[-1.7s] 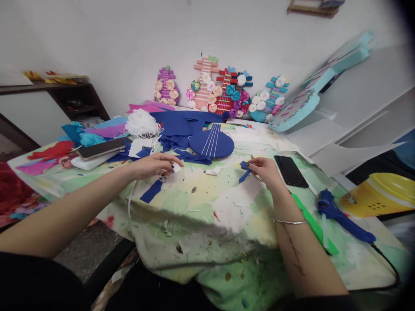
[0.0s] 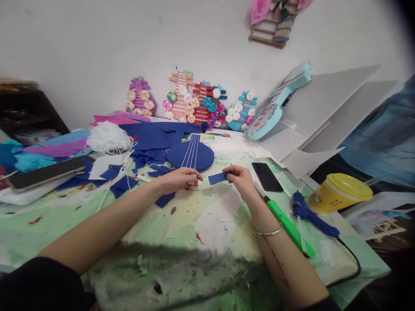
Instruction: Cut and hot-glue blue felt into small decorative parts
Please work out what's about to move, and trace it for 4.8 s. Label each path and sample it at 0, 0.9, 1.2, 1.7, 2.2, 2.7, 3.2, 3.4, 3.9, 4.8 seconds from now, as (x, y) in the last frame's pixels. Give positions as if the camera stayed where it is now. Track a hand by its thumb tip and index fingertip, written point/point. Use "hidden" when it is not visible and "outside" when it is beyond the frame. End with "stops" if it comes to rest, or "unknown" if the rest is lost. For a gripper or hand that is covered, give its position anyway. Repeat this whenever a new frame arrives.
blue felt strip: (218, 178) (209, 176) (209, 178) (209, 177) (208, 177) (209, 177) (209, 179) (210, 179) (220, 164) hidden
left hand: (199, 177)/(202, 180) (199, 180)/(192, 178) (199, 180)/(192, 177) (198, 179)/(195, 175) (199, 179)/(195, 175) (200, 179)/(196, 175) (199, 179)/(195, 176) (200, 180)/(196, 177) (196, 181)/(196, 180) (132, 173)/(129, 173)
right hand: (227, 176)/(223, 171) (217, 177)/(216, 173) (215, 179)/(215, 173) (216, 178)/(215, 173) (216, 179)/(215, 166) (216, 180)/(215, 168) (216, 177)/(216, 167) (216, 177)/(215, 168) (228, 168)/(229, 165) unknown

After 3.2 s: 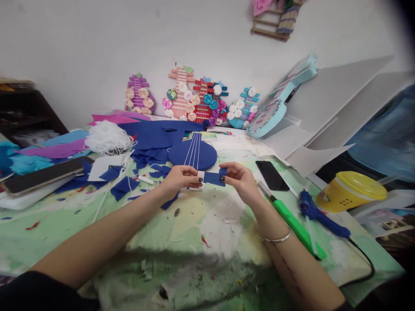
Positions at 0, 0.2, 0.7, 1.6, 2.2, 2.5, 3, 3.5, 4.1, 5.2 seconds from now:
blue felt strip: (214, 179) (214, 180) (224, 164) hidden hidden hidden hidden hidden hidden hidden
ragged blue felt scrap: (160, 171) (160, 171) (160, 171) (160, 171) (189, 173) (190, 164) (237, 179) (234, 186) (209, 204) (151, 186)
left hand: (203, 179)/(199, 176) (204, 180)/(200, 178) (200, 182)/(200, 180) (133, 174)/(130, 174) (190, 171)/(194, 170) (199, 155)/(199, 157) (228, 163)/(227, 162) (211, 168)/(219, 164) (157, 200)/(157, 197) (109, 177)/(104, 180)
right hand: (222, 178)/(221, 167) (221, 178)/(220, 168) (233, 167)/(234, 164) unknown

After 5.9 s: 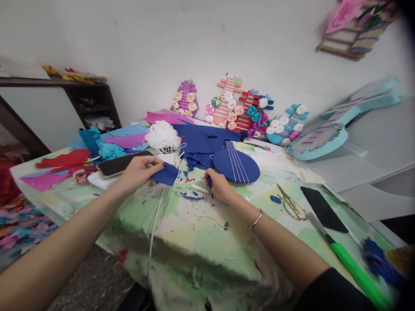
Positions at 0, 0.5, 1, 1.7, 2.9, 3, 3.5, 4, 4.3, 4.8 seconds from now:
small white foam block: hidden hidden hidden hidden hidden hidden hidden (260, 184) (263, 183) (266, 191)
wide blue felt piece: (165, 175) (152, 155) (155, 146) (257, 203) (262, 207) (262, 207) (265, 207) (272, 200) (272, 202) (274, 204)
left hand: (167, 165)/(165, 167) (149, 147)/(146, 147) (151, 138)/(147, 141) (267, 197)/(258, 198) (269, 201)/(263, 201) (269, 200)/(263, 201) (270, 202)/(268, 200) (264, 185)/(265, 177) (267, 184)/(269, 174) (271, 191)/(271, 176)
right hand: (210, 182)/(203, 181) (190, 186)/(183, 182) (169, 184)/(170, 174) (260, 203)/(256, 186) (284, 197)/(278, 186) (283, 198)/(275, 186) (269, 210)/(263, 197) (276, 197)/(270, 193) (277, 194)/(271, 194) (279, 199)/(274, 195)

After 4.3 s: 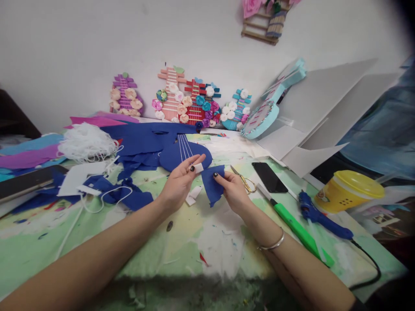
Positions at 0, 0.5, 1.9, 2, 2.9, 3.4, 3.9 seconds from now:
small white foam block: (198, 168) (204, 175) (205, 178) stops
left hand: (200, 167)/(203, 157) (206, 173)/(208, 158) (208, 178)/(205, 173) (208, 178)/(205, 172) (209, 181)/(206, 172) (209, 184)/(206, 174) (207, 184)/(205, 175)

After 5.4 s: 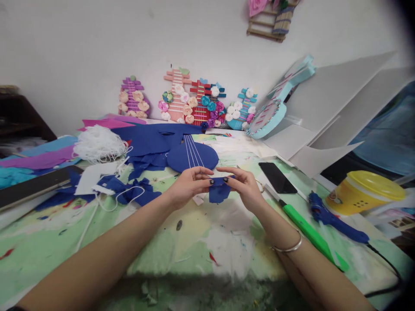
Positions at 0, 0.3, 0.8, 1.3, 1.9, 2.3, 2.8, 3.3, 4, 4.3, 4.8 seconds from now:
gold scissors: (253, 181) (253, 181) (253, 181) (253, 181) (253, 181) (253, 181) (253, 181) (245, 174) (246, 182) (244, 172) (222, 198)
wide blue felt piece: (219, 189) (218, 192) (217, 191) (218, 192) (219, 190) (220, 186) (218, 184) (211, 176) (206, 170) (199, 165) (199, 163)
left hand: (216, 180)/(213, 174) (216, 183)/(213, 176) (213, 189)/(212, 184) (212, 192)/(213, 187) (216, 188)/(214, 186) (216, 191)/(214, 179) (220, 192)/(218, 182) (214, 179)/(210, 175) (207, 176)/(202, 174) (202, 169)/(196, 171) (202, 167)/(197, 168)
right hand: (225, 181)/(217, 172) (217, 185)/(216, 182) (218, 190)/(217, 185) (223, 192)/(219, 186) (225, 184)/(220, 184) (220, 187)/(218, 177) (219, 187)/(220, 175) (249, 181)/(244, 177) (249, 189)/(259, 174) (237, 175)/(236, 177) (210, 202)/(221, 207)

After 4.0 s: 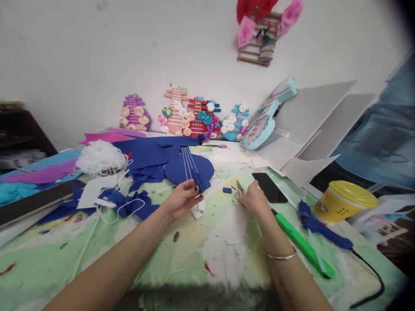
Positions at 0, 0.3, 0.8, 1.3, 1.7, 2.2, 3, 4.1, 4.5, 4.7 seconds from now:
gold scissors: (239, 192) (235, 184) (216, 208) (215, 207) (214, 207) (213, 207) (214, 206) stops
wide blue felt piece: (201, 182) (195, 178) (195, 176) (200, 180) (200, 180) (200, 179) (201, 180) (203, 181) (206, 184) (206, 184)
left hand: (203, 188)/(198, 186) (198, 182)/(192, 183) (198, 180)/(193, 180) (203, 184)/(201, 181) (203, 184)/(199, 181) (203, 184)/(198, 181) (204, 185)/(199, 181) (207, 187)/(203, 184) stops
right hand: (242, 199)/(252, 184) (230, 186)/(230, 188) (205, 213)/(215, 217) (204, 207)/(211, 214) (202, 207)/(211, 215) (201, 207)/(210, 215) (203, 207)/(210, 215) (201, 204)/(212, 213) stops

